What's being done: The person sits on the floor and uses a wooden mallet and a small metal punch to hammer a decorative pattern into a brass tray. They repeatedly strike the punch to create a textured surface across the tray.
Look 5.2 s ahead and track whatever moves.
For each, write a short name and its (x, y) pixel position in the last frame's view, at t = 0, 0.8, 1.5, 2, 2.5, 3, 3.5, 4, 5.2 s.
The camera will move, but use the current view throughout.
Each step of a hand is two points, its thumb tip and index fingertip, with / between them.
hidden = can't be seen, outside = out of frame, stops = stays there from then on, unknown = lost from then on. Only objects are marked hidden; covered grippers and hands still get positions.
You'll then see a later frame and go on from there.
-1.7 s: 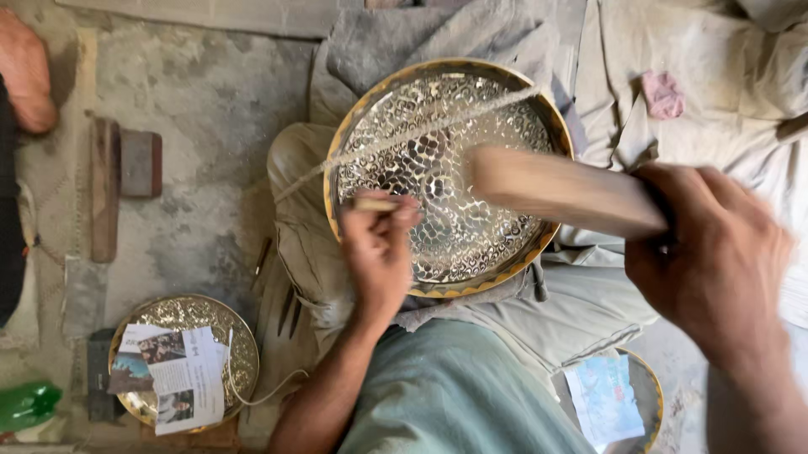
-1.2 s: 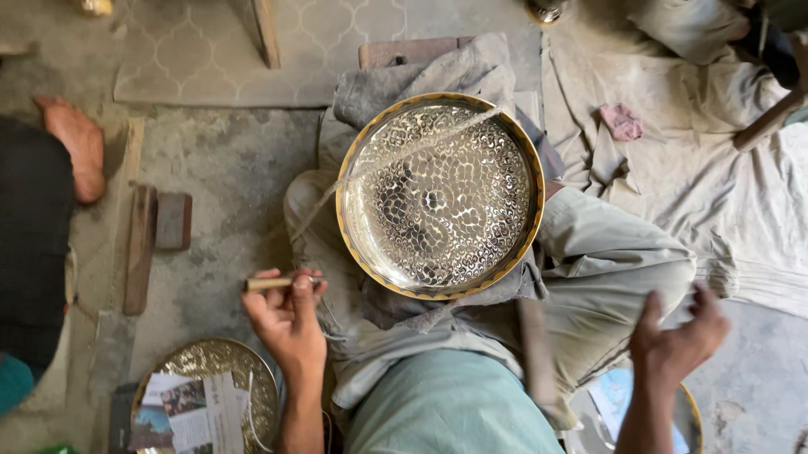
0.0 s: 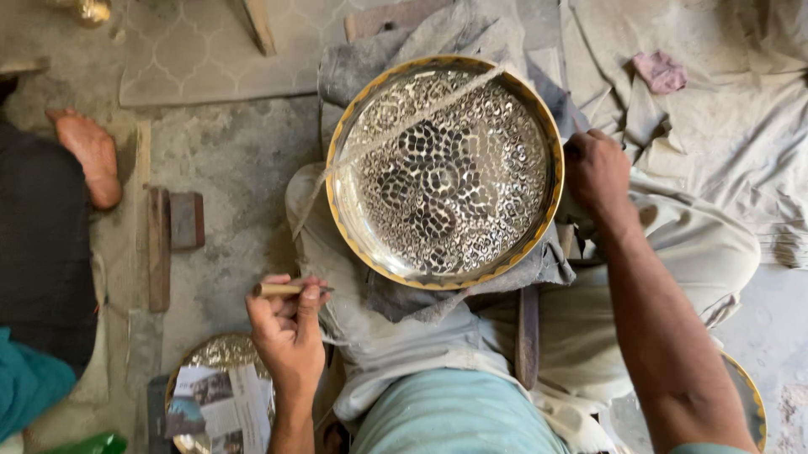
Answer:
long wooden mallet: (528, 335) (528, 335) (589, 283) (597, 150) (551, 160) (582, 165) (552, 168) (553, 133) (535, 168)
small metal punch: (290, 290) (332, 264) (368, 241) (446, 208) (451, 207) (411, 206) (436, 209) stops
left hand: (312, 288)/(290, 279) (464, 254)/(459, 201) (386, 242)/(375, 234) (461, 222)/(445, 200) (464, 220)/(450, 203) (432, 216)/(419, 206) (448, 221)/(436, 207) stops
right hand: (551, 129)/(553, 131) (525, 232)/(542, 202) (558, 256)/(571, 221) (582, 198)/(610, 141) (599, 186)/(565, 143) (621, 191)/(593, 139) (614, 190)/(565, 136) (587, 172)/(543, 136) (579, 186)/(548, 142)

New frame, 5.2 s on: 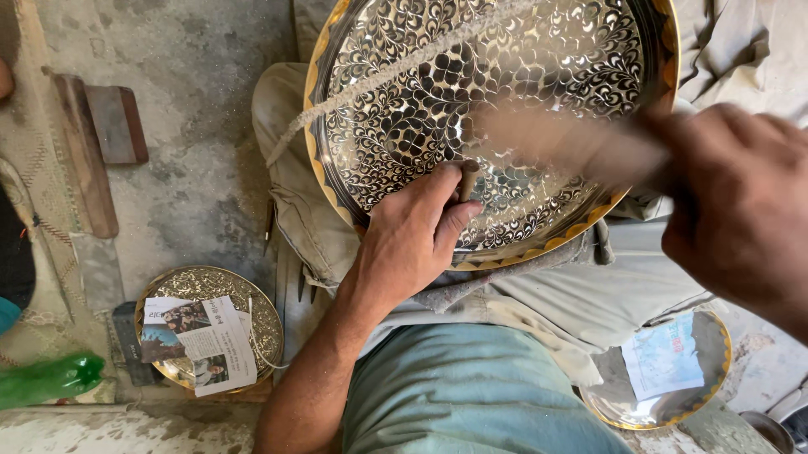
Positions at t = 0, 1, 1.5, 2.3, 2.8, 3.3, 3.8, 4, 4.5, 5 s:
long wooden mallet: (625, 154) (616, 163) (626, 145) (712, 99) (666, 106) (623, 148) (633, 129) (634, 146) outside outside
small metal punch: (467, 183) (472, 178) (471, 182) (462, 180) (464, 176) (465, 184) (469, 172) (460, 177) (345, 213) (412, 228)
left hand: (478, 208)/(462, 179) (481, 202)/(467, 171) (479, 204)/(469, 175) (477, 196)/(468, 174) (477, 191)/(466, 167) (477, 195)/(470, 164) (478, 190)/(469, 162) (475, 193)/(461, 178) (380, 224)/(362, 226) (442, 220)/(424, 221)
right hand: (679, 190)/(659, 117) (672, 196)/(667, 121) (679, 208)/(688, 116) (669, 171)/(700, 76) (666, 174)/(652, 93) (675, 167)/(669, 90) (652, 172)/(663, 82) (679, 171)/(647, 84) (764, 229)/outside (768, 174)/outside

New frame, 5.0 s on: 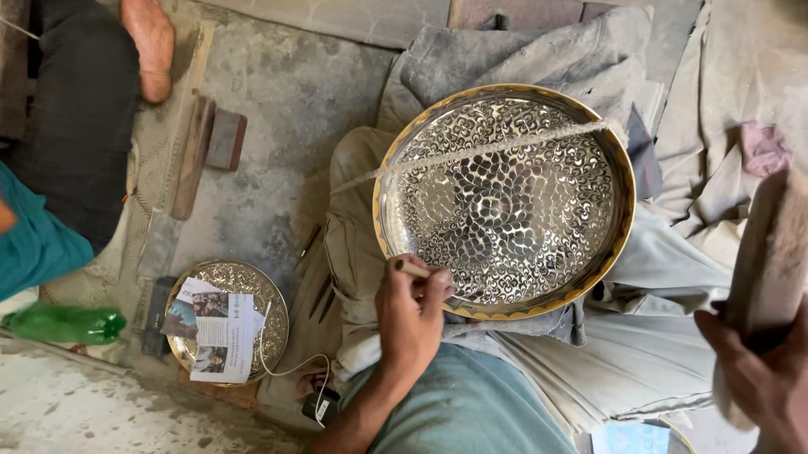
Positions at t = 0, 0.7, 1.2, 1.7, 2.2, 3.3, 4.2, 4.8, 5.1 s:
long wooden mallet: (763, 290) (647, 205) (530, 220) (553, 224) (583, 226) (581, 232) (587, 240) (514, 205) (517, 225)
small metal punch: (419, 271) (431, 264) (432, 262) (434, 264) (437, 266) (439, 266) (432, 264) (426, 259) (428, 270)
left hand: (442, 271)/(429, 269) (458, 264)/(440, 261) (455, 263)/(435, 256) (456, 265)/(438, 260) (456, 267)/(439, 258) (458, 265)/(441, 263) (455, 265)/(435, 255) (451, 261)/(432, 255) (450, 269)/(430, 259)
right hand: (695, 306)/(736, 297) (618, 216)/(583, 164) (571, 222)/(504, 169) (552, 227)/(486, 186) (532, 227)/(494, 192) (550, 224)/(512, 196) (546, 227)/(520, 192) (550, 234)/(514, 160) (542, 221)/(504, 177)

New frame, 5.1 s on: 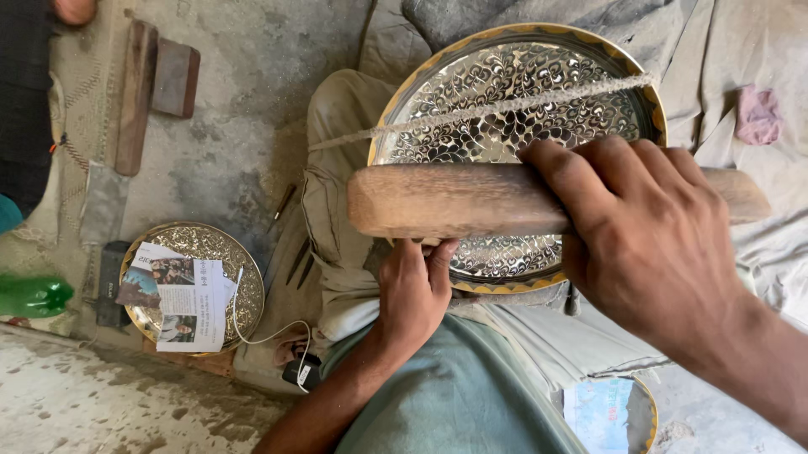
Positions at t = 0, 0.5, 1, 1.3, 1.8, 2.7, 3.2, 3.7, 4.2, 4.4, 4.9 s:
long wooden mallet: (549, 199) (530, 177) (564, 199) (603, 200) (543, 192) (580, 192) (524, 192) outside (623, 302) (710, 339) (710, 385)
small metal punch: (429, 242) (425, 231) (425, 230) (427, 232) (427, 231) (425, 228) (383, 230) (333, 234) (363, 222) (364, 225) (290, 220)
left hand: (454, 241)/(431, 229) (451, 235)/(432, 228) (447, 236)/(426, 228) (450, 235)/(427, 225) (450, 233)/(428, 226) (448, 235)/(429, 223) (448, 246)/(430, 239) (357, 231)/(338, 222) (381, 239)/(366, 241) (382, 240)/(374, 237) (302, 223)/(302, 216)
right hand: (578, 195)/(539, 142) (563, 214)/(547, 125) (575, 197)/(544, 149) (572, 196)/(556, 160) (570, 214)/(551, 149) (573, 174)/(561, 155) (566, 217)/(545, 134) (696, 292)/(716, 282) (558, 287)/(591, 269) (722, 309)/(732, 295) (722, 372)/(745, 370)

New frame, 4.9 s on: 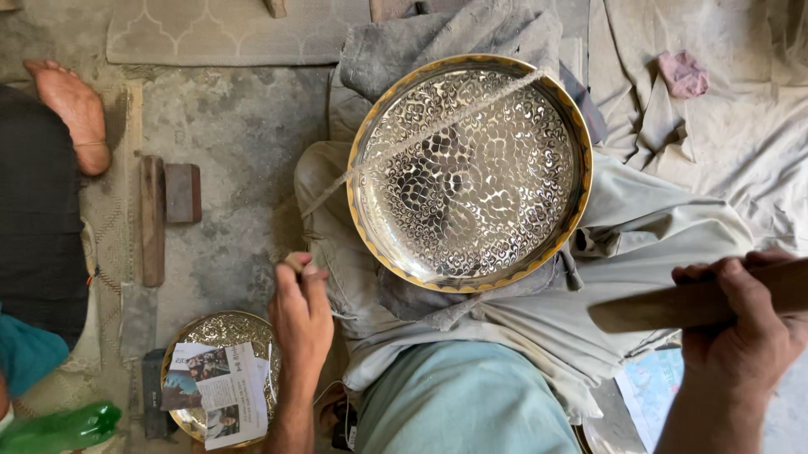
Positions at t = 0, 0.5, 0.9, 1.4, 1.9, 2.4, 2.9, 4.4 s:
long wooden mallet: (720, 300) (693, 306) (684, 290) (693, 282) (599, 194) (507, 159) (530, 167) (529, 172)
small metal punch: (300, 265) (322, 263) (341, 261) (367, 259) (423, 237) (417, 240) (427, 244) (428, 240)
left hand: (310, 264)/(310, 260) (461, 166)/(432, 160) (368, 309)/(367, 320) (391, 262)/(377, 256) (448, 242)/(422, 227) (445, 241)/(420, 241) (448, 242)/(424, 248) (448, 241)/(428, 243)
right hand: (723, 283)/(743, 275) (664, 291)/(668, 286) (659, 277)/(662, 275) (650, 279)/(682, 274) (607, 198)/(578, 156) (551, 180)/(513, 127) (531, 176)/(485, 139) (541, 172)/(498, 140)

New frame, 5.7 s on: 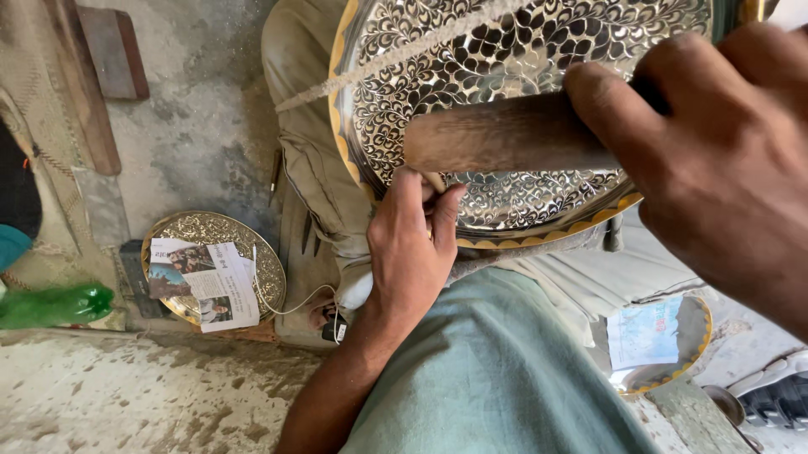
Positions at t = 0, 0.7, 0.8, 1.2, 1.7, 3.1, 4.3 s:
long wooden mallet: (600, 129) (684, 139) (677, 131) (612, 107) (638, 131) (675, 133) hidden
small metal punch: (436, 183) (446, 169) (450, 171) (447, 168) (448, 172) (450, 172) (262, 178)
left hand: (463, 187)/(434, 186) (473, 194)/(445, 175) (476, 193)/(448, 173) (470, 191)/(445, 177) (471, 188)/(445, 166) (473, 184)/(450, 161) (292, 183)/(272, 181)
right hand: (631, 126)/(574, 62) (731, 168)/(698, 92) (735, 162)/(694, 78) (659, 148)/(628, 64) (662, 137)/(623, 78) (683, 134)/(640, 82) (468, 215)/(585, 93)

